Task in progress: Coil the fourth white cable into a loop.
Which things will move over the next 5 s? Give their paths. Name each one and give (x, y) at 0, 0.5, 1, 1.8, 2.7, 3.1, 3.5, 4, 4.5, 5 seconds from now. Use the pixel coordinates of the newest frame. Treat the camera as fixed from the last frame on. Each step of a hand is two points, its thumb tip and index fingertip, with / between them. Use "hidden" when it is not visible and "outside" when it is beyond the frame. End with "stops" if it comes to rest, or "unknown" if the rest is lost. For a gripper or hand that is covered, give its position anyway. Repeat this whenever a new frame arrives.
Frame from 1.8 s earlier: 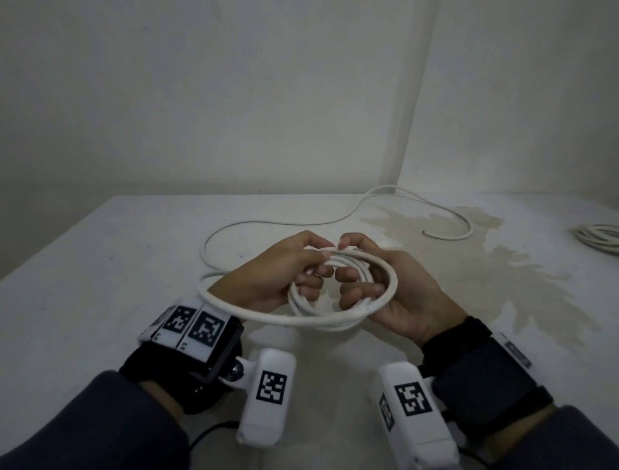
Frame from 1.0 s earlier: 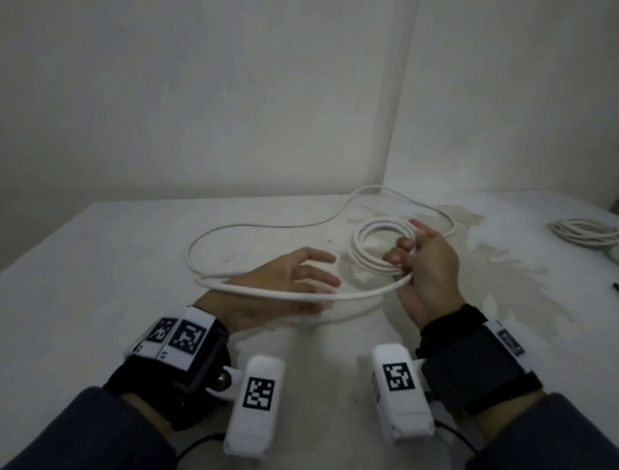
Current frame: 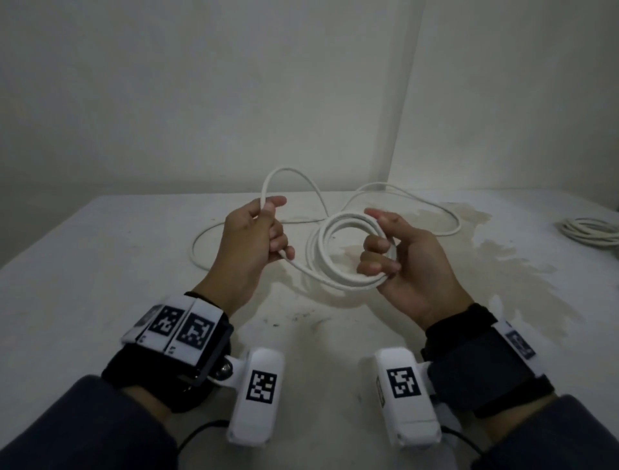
long white cable: (343, 252) (337, 276) (336, 285) (324, 288) (284, 239) (289, 244) (278, 210) (280, 216) (265, 209) (282, 225)
left hand: (271, 202)/(288, 201) (317, 221)/(342, 211) (336, 242)/(353, 236) (350, 254)/(334, 268) (277, 199)/(287, 208) (304, 201)/(311, 212) (259, 165)/(262, 182) (261, 172)/(270, 184) (236, 167)/(247, 182) (251, 193)/(264, 203)
right hand: (377, 220)/(373, 214) (351, 231)/(343, 234) (346, 236)/(353, 244) (383, 198)/(362, 206) (358, 216)/(338, 234) (363, 199)/(355, 181) (325, 208)/(314, 204) (353, 221)/(340, 200) (314, 239)/(307, 246) (315, 252)/(323, 248)

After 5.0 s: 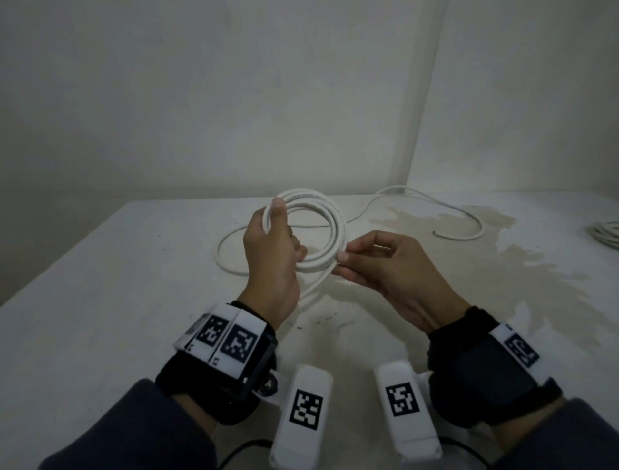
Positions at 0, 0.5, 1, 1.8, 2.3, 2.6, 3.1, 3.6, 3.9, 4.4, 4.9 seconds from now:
long white cable: (308, 231) (315, 230) (329, 235) (332, 278) (334, 285) (328, 268) (322, 258) (338, 253) (353, 278) (345, 285) (352, 285)
left hand: (278, 200)/(291, 210) (285, 202)/(300, 209) (303, 212)/(314, 214) (338, 218)/(325, 251) (348, 229)/(331, 260) (325, 210)/(317, 245) (290, 212)/(299, 242) (300, 218)/(321, 241) (324, 251)/(343, 255) (330, 226)/(327, 250) (334, 239)/(342, 253)
right hand: (339, 257)/(348, 253) (341, 244)/(329, 255) (355, 229)/(345, 232) (353, 238)/(338, 238) (383, 219)/(375, 218) (373, 233)/(368, 228) (361, 262)/(357, 259) (358, 242)/(372, 243) (368, 257)/(384, 254) (357, 256)/(362, 245) (366, 250)/(359, 256)

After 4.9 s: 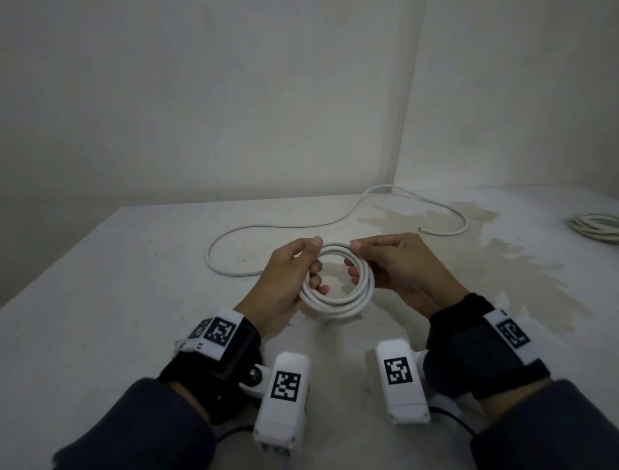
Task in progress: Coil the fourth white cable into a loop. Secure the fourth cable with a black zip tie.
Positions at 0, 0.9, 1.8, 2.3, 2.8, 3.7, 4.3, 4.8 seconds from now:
long white cable: (338, 281) (463, 301) (460, 305) (394, 288) (318, 290) (320, 295) stops
black zip tie: hidden outside outside (437, 233) (340, 238) (337, 264) stops
left hand: (319, 237)/(327, 251) (444, 256)/(449, 274) (447, 258)/(450, 274) (384, 243)/(386, 256) (310, 245)/(317, 256) (317, 235)/(322, 258) (311, 248)/(312, 263) (311, 245)/(321, 251)
right hand: (351, 247)/(344, 253) outside outside (423, 247)/(427, 234) (330, 236)/(338, 223) (326, 279)/(326, 266) (328, 275)/(336, 266) (330, 276)/(341, 268)

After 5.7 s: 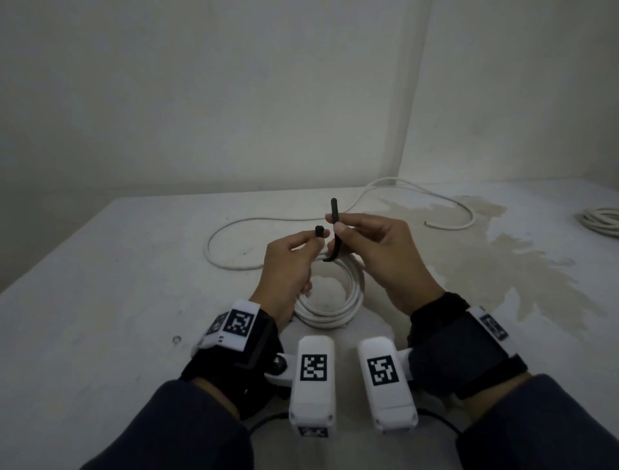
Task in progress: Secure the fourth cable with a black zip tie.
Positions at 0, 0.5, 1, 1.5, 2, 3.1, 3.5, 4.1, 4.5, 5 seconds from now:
long white cable: (329, 293) (334, 291) (336, 292) (336, 293) (338, 294) (340, 298) (347, 301) (364, 306) (353, 303) (382, 294)
black zip tie: (336, 246) (346, 255) (348, 255) (350, 256) (349, 256) (341, 251) (350, 251) (374, 241) (355, 237) (397, 226)
left hand: (321, 238)/(330, 233) (323, 237)/(333, 227) (327, 235)/(337, 225) (328, 235)/(339, 222) (333, 235)/(350, 226) (334, 228)/(346, 250) (350, 229)/(364, 248) (369, 240)/(380, 257) (353, 238)/(354, 263) (396, 233)/(382, 250)
right hand: (339, 227)/(328, 217) (339, 234)/(331, 228) (339, 237)/(331, 221) (340, 236)/(332, 223) (342, 231)/(339, 230) (339, 234)/(342, 226) (353, 231)/(348, 240) (378, 220)/(378, 226) (351, 231)/(354, 230) (391, 223)/(400, 222)

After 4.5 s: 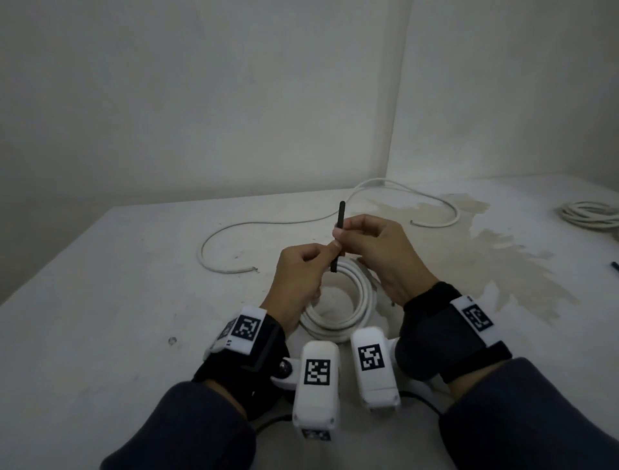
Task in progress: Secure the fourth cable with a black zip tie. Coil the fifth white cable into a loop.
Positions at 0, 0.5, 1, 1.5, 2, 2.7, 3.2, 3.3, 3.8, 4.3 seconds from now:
long white cable: (339, 300) (359, 291) (423, 267) (470, 255) (555, 221) stops
black zip tie: (339, 237) (371, 228) (432, 210) (467, 204) (580, 197) (567, 211) stops
short white cable: (324, 218) (324, 218) (324, 218) (324, 218) (329, 216) (346, 213) (325, 206) (322, 227) (275, 132) (241, 261)
left hand: (337, 239)/(340, 262) (377, 233)/(363, 249) (446, 208)/(432, 226) (479, 196)/(479, 212) (435, 234)/(424, 221) (476, 239)/(467, 247) (305, 167)/(310, 164) (304, 190)/(309, 178) (274, 74)/(281, 41) (222, 238)/(236, 233)
right hand: (335, 232)/(337, 231) (372, 223)/(380, 222) (437, 207)/(439, 199) (488, 196)/(464, 216) (580, 206)/(565, 208) (466, 214)/(459, 212) (502, 194)/(480, 204) (484, 209)/(465, 220) (453, 190)/(439, 184) (394, 229)/(400, 212)

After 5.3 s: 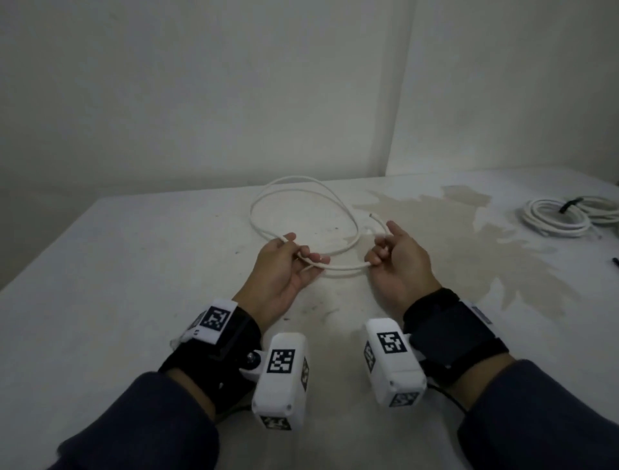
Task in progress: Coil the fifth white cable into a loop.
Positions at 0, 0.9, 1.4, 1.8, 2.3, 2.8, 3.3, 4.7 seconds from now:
short white cable: (273, 233) (303, 219) (292, 232) (295, 230) (300, 236) (313, 223) (332, 229) (328, 204)
left hand: (300, 243)/(303, 235) (343, 260)/(335, 256) (307, 238)/(311, 242) (321, 241)/(317, 236) (322, 233)/(331, 238) (300, 222)/(318, 223) (325, 224)/(341, 246) (316, 199)/(326, 202)
right hand: (384, 242)/(383, 224) (328, 279)/(335, 245) (315, 254)/(323, 225) (339, 239)/(342, 206) (365, 216)/(351, 224) (338, 230)/(351, 243) (329, 228)/(337, 253) (339, 208)/(332, 207)

